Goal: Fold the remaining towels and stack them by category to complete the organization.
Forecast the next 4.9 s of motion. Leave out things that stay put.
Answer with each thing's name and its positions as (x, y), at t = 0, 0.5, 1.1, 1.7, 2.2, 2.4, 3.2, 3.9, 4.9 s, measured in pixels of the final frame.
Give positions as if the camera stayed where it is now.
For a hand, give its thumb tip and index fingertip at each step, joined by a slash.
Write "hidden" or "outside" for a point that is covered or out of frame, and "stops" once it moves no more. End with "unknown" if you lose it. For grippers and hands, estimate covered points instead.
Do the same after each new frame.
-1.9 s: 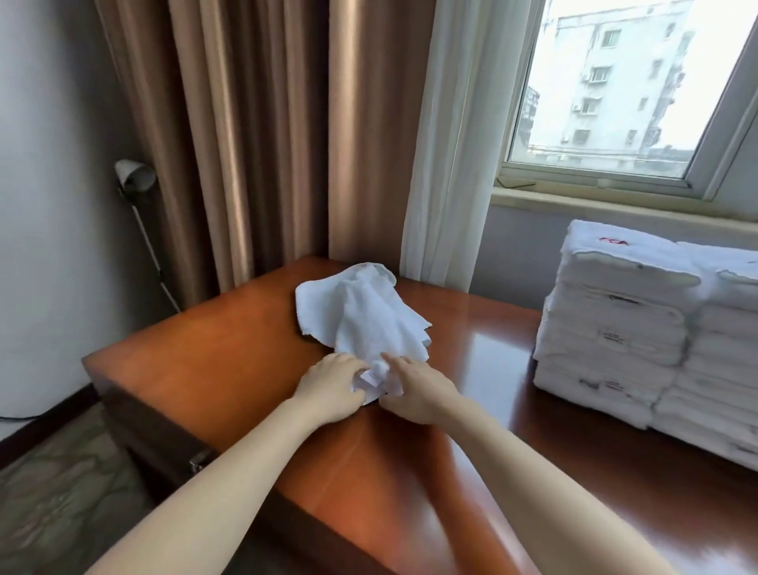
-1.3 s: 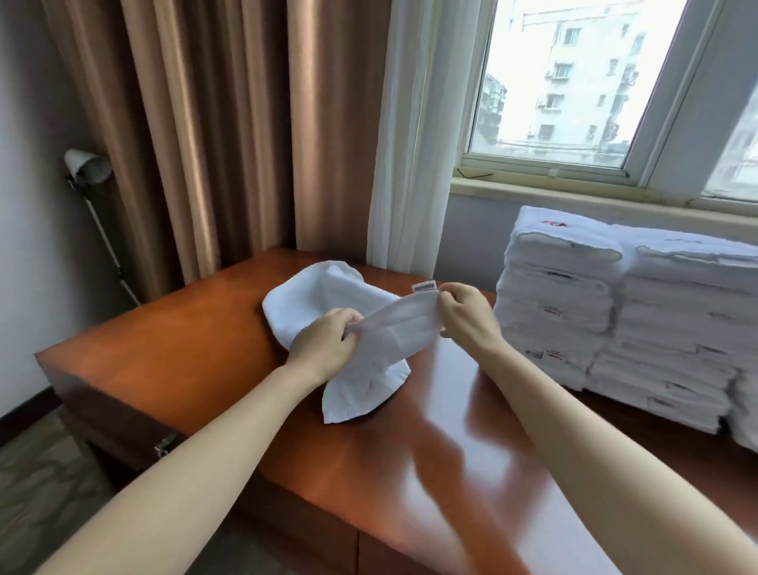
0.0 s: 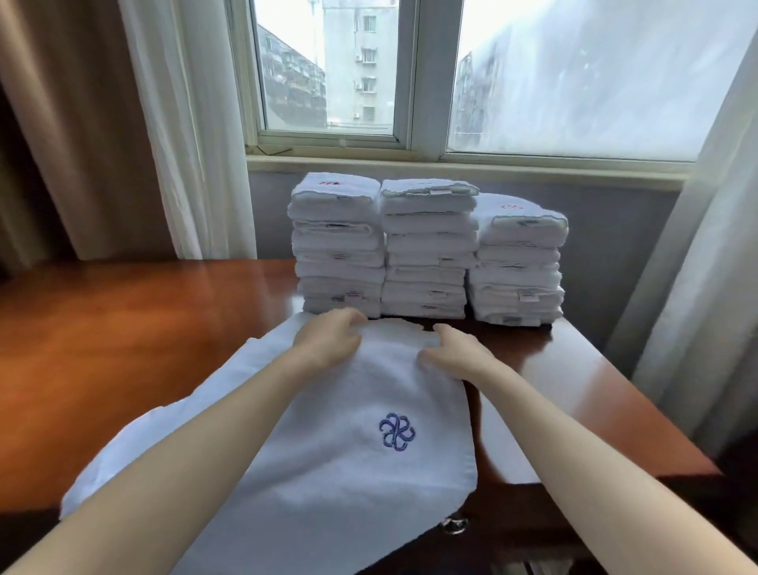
white towel with blue flower logo: (314, 445) (302, 466) (321, 461) (355, 431) (375, 422) (407, 403) (346, 325) (294, 406) (297, 424)
left hand: (354, 331)/(361, 317) (357, 356)/(359, 335) (369, 354)/(371, 313) (373, 295)/(346, 298) (403, 269)/(389, 265) (361, 299)/(350, 305) outside (278, 290)/(250, 250) (386, 362)/(383, 334)
right hand: (424, 354)/(436, 324) (393, 367)/(409, 330) (403, 317)/(395, 315) (426, 288)/(428, 283) (415, 266)/(430, 272) (468, 231)/(460, 231) (514, 116)/(500, 92) (424, 281)/(393, 257) (427, 357)/(436, 330)

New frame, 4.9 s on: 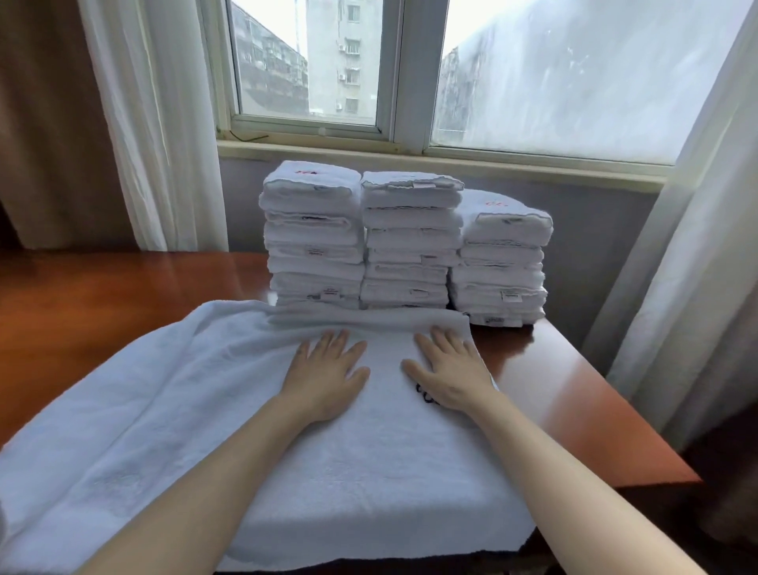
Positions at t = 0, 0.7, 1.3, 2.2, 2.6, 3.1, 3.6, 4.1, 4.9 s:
white towel with blue flower logo: (267, 433) (311, 433) (263, 434) (261, 433) (223, 407) (259, 364) (265, 364) (289, 379) (368, 413)
left hand: (363, 365)/(362, 335) (363, 346)/(369, 337) (379, 444)/(391, 423) (334, 491)/(348, 486) (324, 402)/(325, 396) (326, 321)/(336, 320) (344, 346)/(351, 337) (373, 361)/(379, 351) (272, 348)/(280, 344)
right hand: (407, 360)/(417, 331) (449, 335)/(428, 325) (443, 412)/(425, 405) (387, 531)/(396, 471) (490, 423)/(472, 415) (497, 338)/(491, 346) (459, 347)/(453, 324) (444, 383)/(444, 353) (343, 371)/(334, 339)

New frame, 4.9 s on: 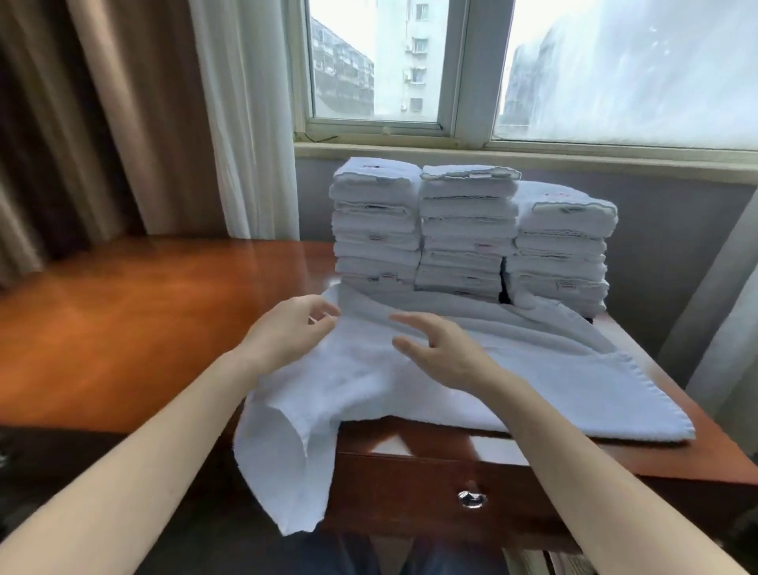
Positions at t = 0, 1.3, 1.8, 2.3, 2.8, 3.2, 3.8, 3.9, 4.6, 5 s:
white towel with blue flower logo: (415, 379) (303, 348) (337, 332) (331, 341) (352, 337) (365, 334) (356, 350) (355, 350) stops
left hand: (335, 314)/(341, 312) (196, 299)/(205, 295) (140, 330)/(132, 328) (110, 361)/(104, 346) (71, 331)/(79, 311) (150, 325)/(151, 321) (124, 324)/(113, 343) (99, 309)/(93, 327) (93, 334)/(93, 341) (123, 323)/(117, 316)
right hand: (394, 338)/(388, 311) (236, 215)/(235, 212) (204, 322)/(207, 298) (152, 389)/(181, 386) (174, 306)/(183, 309) (237, 304)/(237, 297) (216, 323)/(222, 313) (220, 320)/(225, 320) (213, 327)/(220, 316) (216, 335)/(206, 338)

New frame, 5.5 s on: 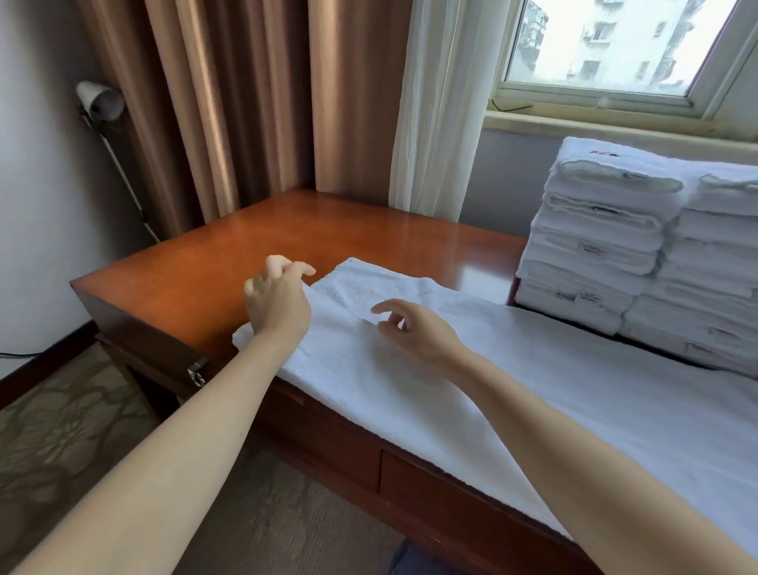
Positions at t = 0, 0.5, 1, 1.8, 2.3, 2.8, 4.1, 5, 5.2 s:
white towel with blue flower logo: (539, 397) (537, 394) (506, 394) (510, 404) (529, 456) (539, 440) (507, 369) (540, 388) (566, 394)
left hand: (287, 281)/(304, 268) (363, 307)/(339, 286) (442, 292)/(464, 281) (416, 288)/(423, 287) (372, 345)/(381, 344) (390, 376)/(380, 376) (386, 325)/(385, 312) (711, 403)/(657, 420) (732, 413)/(706, 419)
right hand: (383, 320)/(371, 311) (406, 325)/(404, 303) (548, 325)/(541, 321) (554, 329)/(568, 322) (556, 409)/(557, 397) (517, 448)/(508, 426) (521, 375)/(515, 377) outside outside

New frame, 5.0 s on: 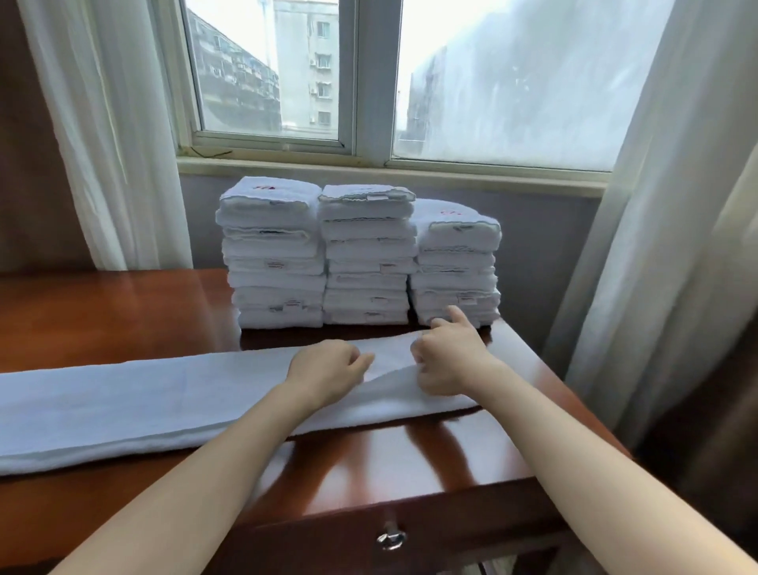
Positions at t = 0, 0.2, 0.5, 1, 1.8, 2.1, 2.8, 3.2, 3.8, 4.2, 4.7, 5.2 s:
white towel with blue flower logo: (201, 401) (218, 396) (227, 388) (232, 395) (232, 395) (232, 395) (177, 399) (144, 395) (270, 392) (305, 397) (236, 399) (180, 411)
left hand: (369, 349)/(345, 377) (383, 349)/(373, 361) (407, 386)/(398, 340) (399, 378)/(393, 346) (139, 391)/(134, 364) (58, 399)/(53, 376) outside outside (208, 274)/(239, 296) (240, 333)/(247, 331) (86, 332)/(121, 313) (150, 399)/(166, 374)
right hand: (432, 362)/(428, 365) (450, 384)/(455, 390) (434, 355)/(417, 341) (409, 368)/(413, 343) (176, 385)/(173, 356) (98, 401)/(112, 382) (85, 414)/(110, 373) (87, 409)/(108, 369) (228, 292)/(208, 308) (283, 365)/(275, 352) (169, 316)/(163, 312) (49, 322)/(52, 311)

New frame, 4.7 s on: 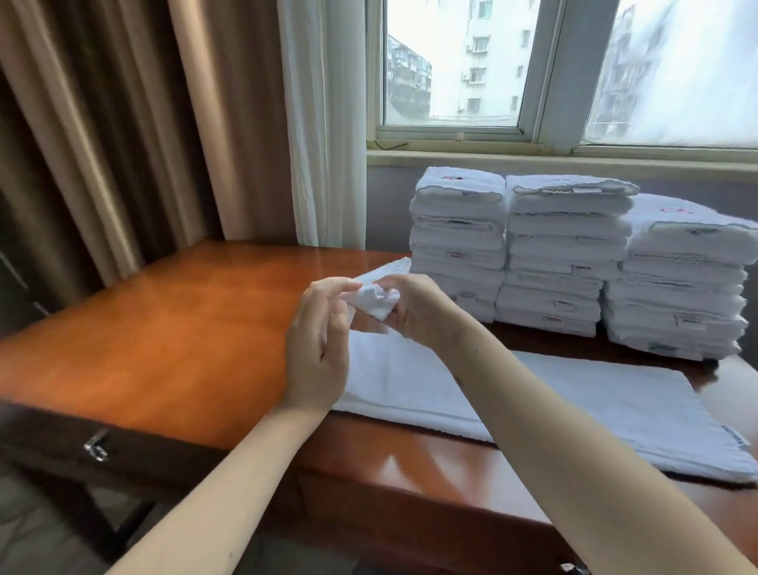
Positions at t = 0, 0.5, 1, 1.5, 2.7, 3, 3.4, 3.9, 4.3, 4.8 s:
white towel with blue flower logo: (486, 385) (413, 381) (451, 395) (501, 398) (489, 392) (489, 392) (504, 393) (504, 392) (459, 380) (385, 368)
left hand: (337, 296)/(357, 285) (352, 359)/(361, 340) (360, 409)/(355, 365) (382, 335)/(380, 315) (459, 351)/(455, 329) (587, 392)/(580, 359) (635, 426)/(640, 395) (611, 309)/(644, 343) (476, 254)/(490, 290) (371, 310)/(361, 310)
right hand: (376, 292)/(368, 287) (297, 283)/(295, 275) (406, 311)/(406, 292) (438, 362)/(459, 313) (501, 358)/(501, 331) (645, 392)/(651, 361) (663, 404)/(690, 383) (627, 345)/(661, 303) (470, 293)/(490, 249) (387, 298)/(385, 270)

